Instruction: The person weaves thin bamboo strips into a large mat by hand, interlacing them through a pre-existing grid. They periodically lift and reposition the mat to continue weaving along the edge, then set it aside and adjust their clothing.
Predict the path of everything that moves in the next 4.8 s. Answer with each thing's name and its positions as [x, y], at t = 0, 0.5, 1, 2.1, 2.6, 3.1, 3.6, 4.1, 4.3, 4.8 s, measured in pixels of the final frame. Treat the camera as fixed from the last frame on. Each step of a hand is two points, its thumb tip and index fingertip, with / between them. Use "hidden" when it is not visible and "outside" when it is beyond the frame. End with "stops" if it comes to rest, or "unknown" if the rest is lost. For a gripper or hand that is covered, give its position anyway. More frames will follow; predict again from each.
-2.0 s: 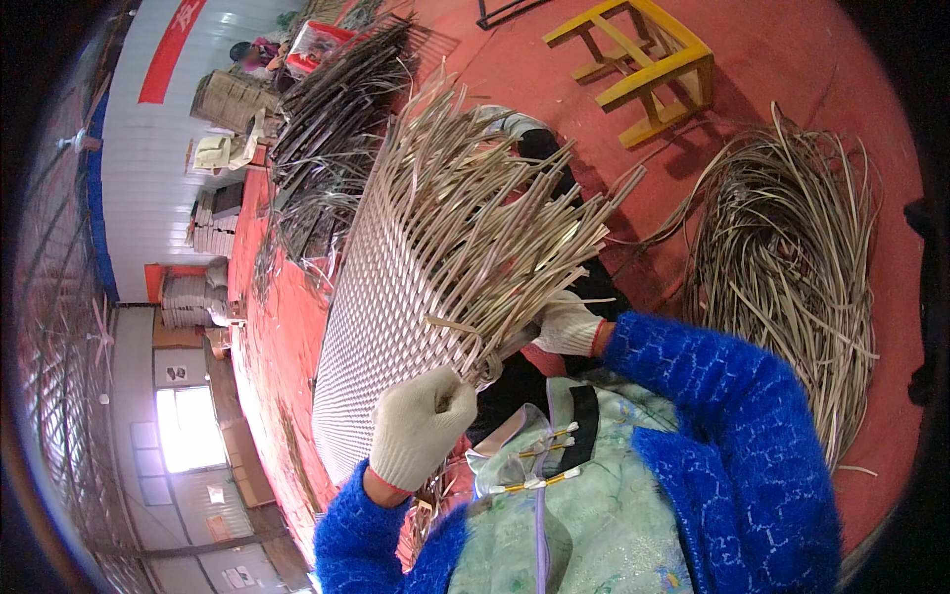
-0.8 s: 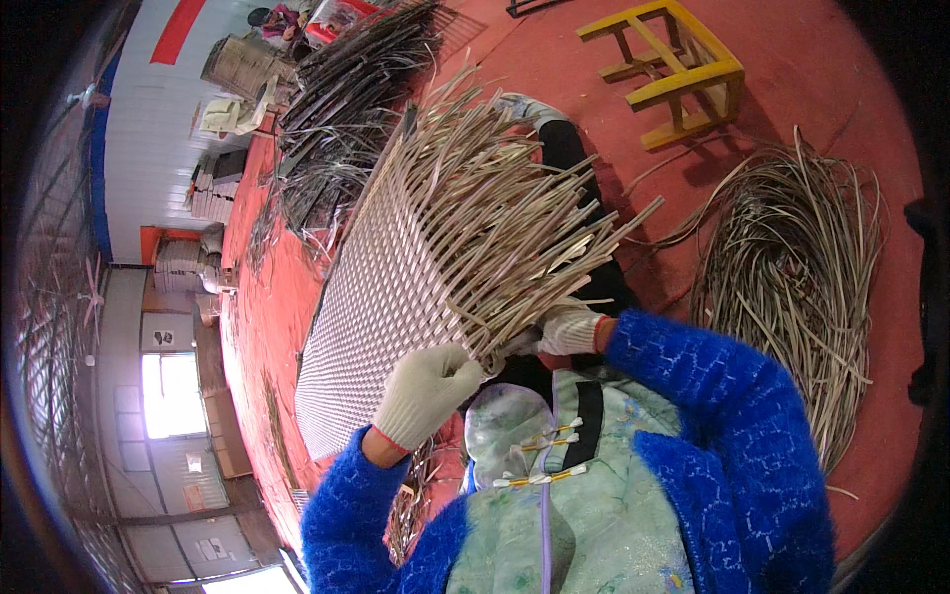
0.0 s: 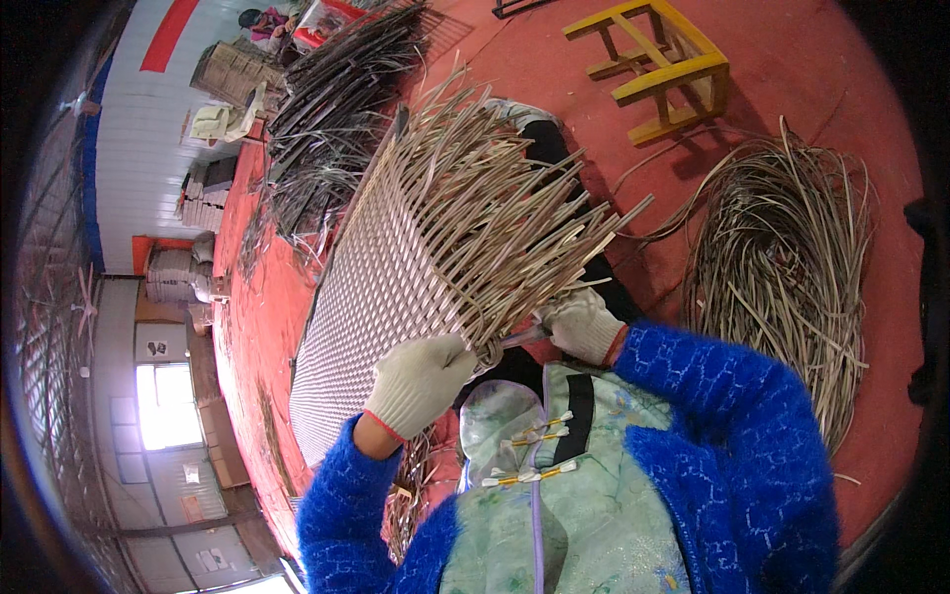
metal weaving tool with red tie: [525, 336] [519, 337] [554, 341] [557, 347] [552, 333] [548, 359] stops
thin tan weaving strip: [482, 352] [481, 340] [487, 349] [459, 338] [460, 344] [460, 347] [448, 349] [456, 350] [444, 345] [459, 345]
left hand: [472, 356]/[456, 363] [469, 358]/[450, 363] [477, 358]/[454, 363] [461, 368]/[446, 380] [459, 372]/[445, 384] [459, 372]/[447, 382] [453, 375]/[447, 399] [448, 382]/[442, 403] [444, 378]/[435, 398] [461, 368]/[445, 371]
right hand: [550, 331]/[545, 317] [526, 330]/[520, 323] [546, 344]/[542, 341] [518, 359]/[543, 350] [516, 358]/[517, 323] [510, 381]/[528, 368] [504, 379]/[530, 370] [505, 385]/[523, 369] [503, 380]/[520, 368] [509, 379]/[516, 358]

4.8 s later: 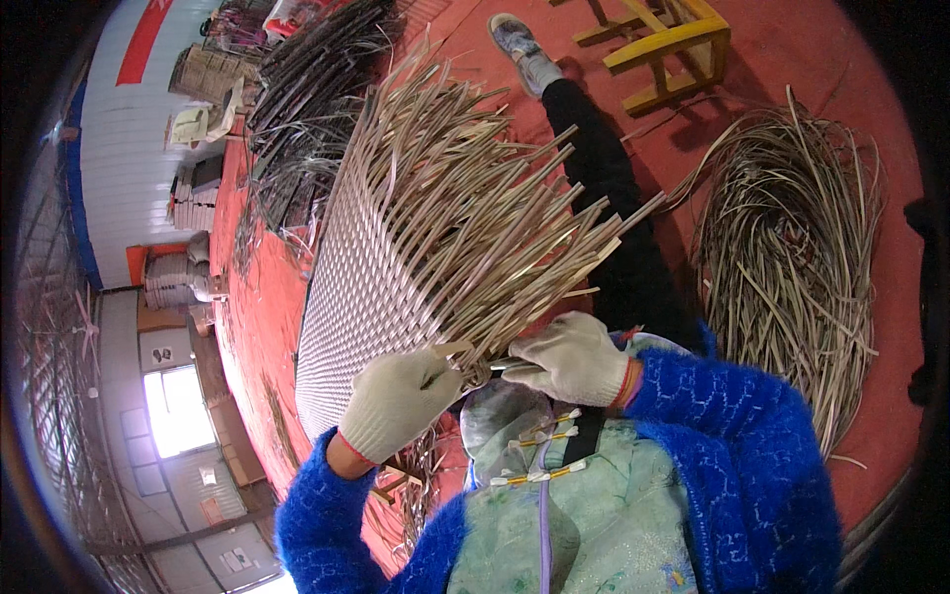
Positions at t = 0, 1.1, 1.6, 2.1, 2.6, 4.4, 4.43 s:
large woven mat with loose strip ends: [380, 267] [383, 267] [383, 269] [381, 270] [374, 273] [369, 287] [370, 288]
metal weaving tool with red tie: [542, 356] [538, 351] [553, 341] [566, 328] [530, 339] [539, 347] [539, 345]
thin tan weaving strip: [453, 349] [486, 351] [502, 333] [523, 313] [542, 295] [522, 318] [523, 319]
left hand: [457, 374]/[441, 377] [480, 366]/[449, 375] [455, 373]/[443, 380] [486, 369]/[463, 377] [460, 376]/[443, 382] [492, 384]/[477, 371] [493, 383]/[477, 371]
right hand: [508, 380]/[515, 356] [496, 366]/[489, 354] [513, 368]/[516, 339] [558, 351]/[567, 332] [494, 357]/[517, 374] [511, 359]/[509, 342] [509, 357]/[507, 339]

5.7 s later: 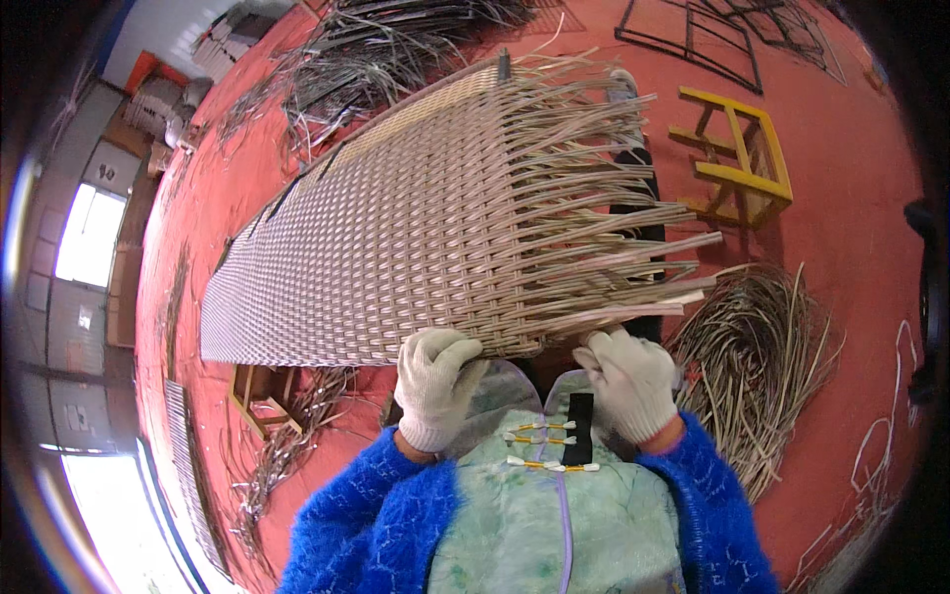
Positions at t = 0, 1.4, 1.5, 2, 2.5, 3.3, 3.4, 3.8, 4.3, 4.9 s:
large woven mat with loose strip ends: [423, 238] [399, 251] [403, 251] [401, 252] [404, 247] [399, 257] [403, 255] [406, 251] [401, 258] [403, 251]
metal weaving tool with red tie: [631, 371] [625, 353] [642, 353] [636, 352] [626, 338] [615, 328] [600, 350] [579, 365] [591, 349] [610, 381]
left hand: [480, 365]/[480, 345] [521, 357]/[510, 339] [522, 358]/[511, 339] [522, 359]/[514, 338] [539, 356]/[531, 330] [435, 347]/[416, 327] [436, 353]/[424, 338] [477, 364]/[469, 345] [403, 352]/[391, 347] [473, 365]/[462, 350]
right hand: [576, 363]/[592, 358] [574, 340]/[575, 319] [576, 342]/[573, 321] [581, 339]/[575, 326] [596, 338]/[594, 328] [582, 339]/[598, 335] [568, 356]/[581, 350] [530, 357]/[540, 350] [556, 357]/[570, 353] [525, 358]/[528, 350]

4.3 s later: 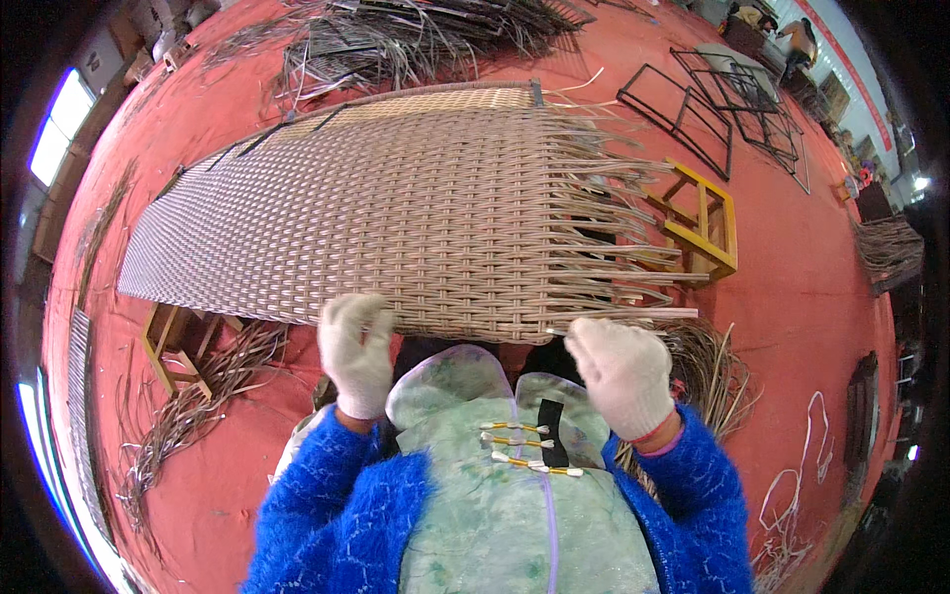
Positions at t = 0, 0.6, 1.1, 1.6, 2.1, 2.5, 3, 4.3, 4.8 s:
large woven mat with loose strip ends: [425, 223] [421, 218] [418, 219] [405, 218] [410, 221] [423, 217] [424, 218] [456, 222] [469, 211]
metal weaving tool with red tie: [598, 342] [609, 372] [606, 362] [591, 347] [600, 331] [619, 349] [618, 333] [592, 390] [542, 351]
left hand: [395, 319]/[389, 310] [460, 348]/[460, 329] [464, 349]/[467, 329] [463, 344]/[463, 317] [479, 349]/[479, 324] [486, 349]/[483, 325] [489, 350]/[486, 322] [490, 338]/[500, 314] [504, 352]/[514, 332]
right hand: [565, 345]/[579, 343] [528, 345]/[534, 337] [528, 343]/[525, 324] [530, 330]/[531, 321] [547, 320]/[552, 315] [548, 338]/[550, 331] [557, 331]/[560, 324] [570, 383]/[571, 373] [526, 356]/[528, 329]

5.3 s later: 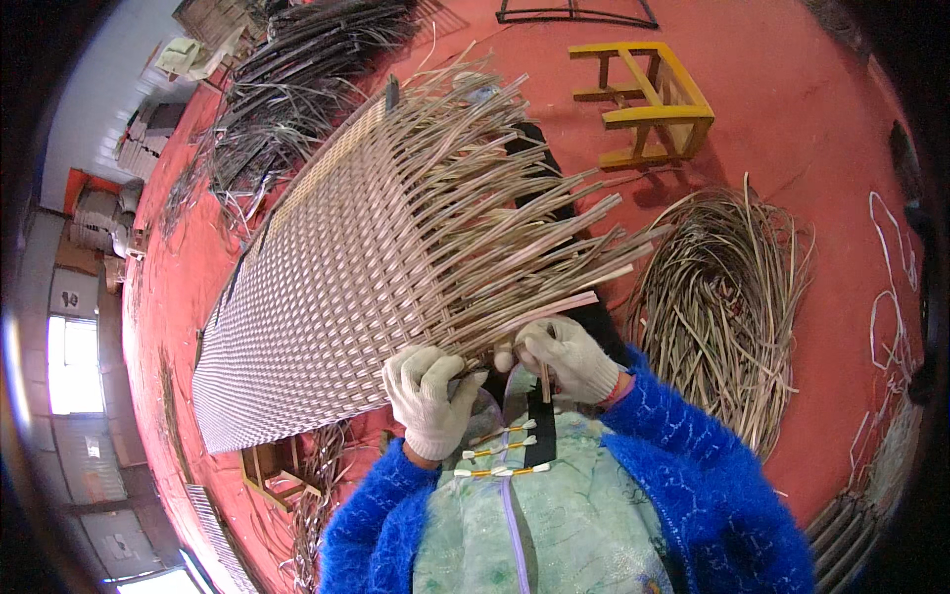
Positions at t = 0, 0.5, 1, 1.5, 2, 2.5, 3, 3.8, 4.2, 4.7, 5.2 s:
large woven mat with loose strip ends: [353, 275] [359, 265] [343, 297] [326, 316] [335, 308] [345, 276] [352, 271] [366, 254] [377, 243] [384, 239] [385, 240]
metal weaving tool with red tie: [537, 361] [532, 353] [545, 332] [565, 306] [587, 312] [592, 312] [569, 332] [529, 368] [564, 388] [524, 374] [522, 368]
thin tan weaving strip: [540, 364] [517, 343] [551, 342] [548, 322] [549, 323] [531, 340] [533, 332] [531, 374] [540, 372] [510, 354] [495, 343]
left hand: [473, 374]/[459, 363] [480, 374]/[465, 363] [380, 399]/[362, 388] [469, 387]/[459, 371] [506, 365]/[512, 342] [415, 332]/[411, 319] [467, 340]/[461, 326] [442, 361]/[432, 364] [450, 350]/[440, 352] [445, 347]/[435, 349] [447, 342]/[435, 349]
right hand: [515, 333]/[514, 353] [510, 330]/[496, 333] [539, 299]/[539, 326] [550, 285]/[533, 319] [566, 297]/[549, 326] [560, 309]/[549, 336] [608, 311]/[590, 323] [503, 349]/[504, 356] [489, 333]/[495, 351] [470, 335]/[466, 337] [475, 338]/[488, 349]

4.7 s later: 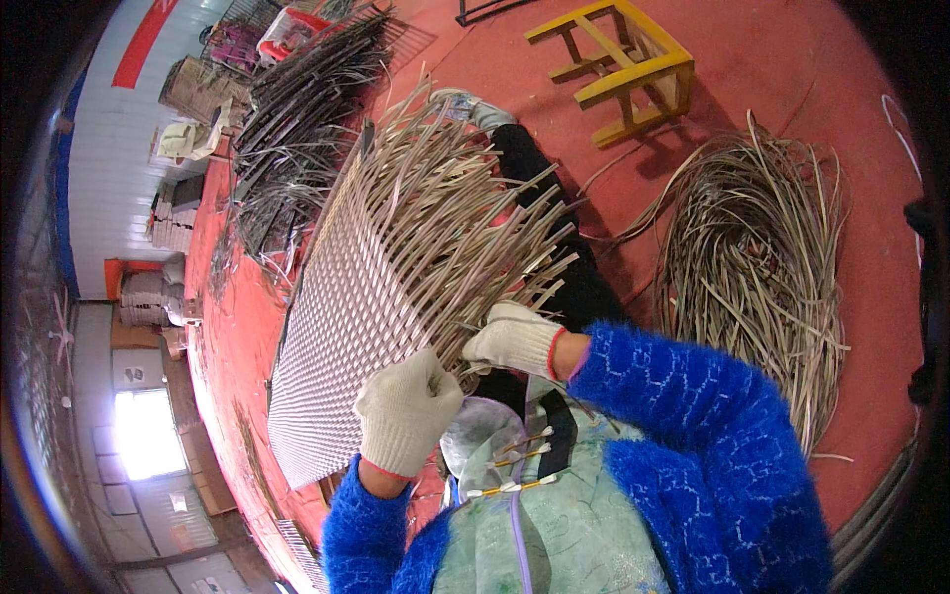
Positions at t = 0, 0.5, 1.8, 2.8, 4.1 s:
large woven mat with loose strip ends: [365, 294] [365, 295] [363, 300] [356, 301] [342, 307]
metal weaving tool with red tie: [534, 386] [529, 382] hidden hidden [675, 271]
thin tan weaving strip: [512, 371] [492, 364] [526, 349] [541, 370] [544, 348]
left hand: [441, 378]/[432, 381] [440, 374]/[431, 381] [456, 385]/[449, 371] [473, 395]/[459, 374] [464, 366]/[457, 352]
right hand: [475, 357]/[472, 360] [477, 361]/[492, 369] [570, 341]/[571, 333] [590, 349]/[591, 342] [612, 283]/[592, 298]

